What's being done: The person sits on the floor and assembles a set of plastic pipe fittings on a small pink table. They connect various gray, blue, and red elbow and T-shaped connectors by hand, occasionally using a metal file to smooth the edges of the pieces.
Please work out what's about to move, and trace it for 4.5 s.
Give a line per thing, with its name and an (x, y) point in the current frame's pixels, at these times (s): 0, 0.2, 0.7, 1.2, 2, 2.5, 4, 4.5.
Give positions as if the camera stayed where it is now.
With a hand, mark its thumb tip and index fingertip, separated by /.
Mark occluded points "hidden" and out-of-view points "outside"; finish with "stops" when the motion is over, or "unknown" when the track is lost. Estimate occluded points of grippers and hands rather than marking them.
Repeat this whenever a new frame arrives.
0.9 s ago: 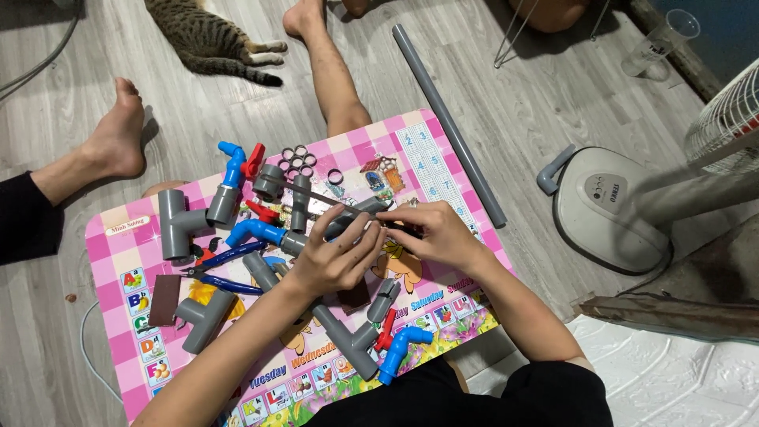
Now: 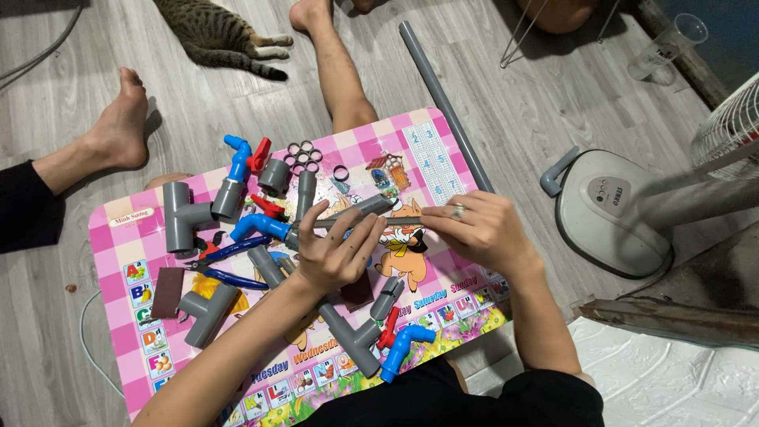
thin dark metal hacksaw blade: (389, 221) (421, 224) (405, 181) (391, 143) (391, 150) (393, 150) (390, 162) (391, 161)
left hand: (373, 219)/(379, 222) (376, 221)/(382, 226) (357, 206)/(360, 201) (351, 198)/(360, 198) (341, 198)/(358, 193) (344, 201)/(358, 197) (350, 198)/(359, 191) (348, 195)/(357, 185)
right hand: (430, 215)/(427, 223) (458, 218)/(452, 225) (548, 187)/(547, 179) (427, 185)/(436, 178) (431, 184)/(432, 181) (432, 185)/(438, 183) (429, 190)/(434, 191) (433, 189)/(437, 191)

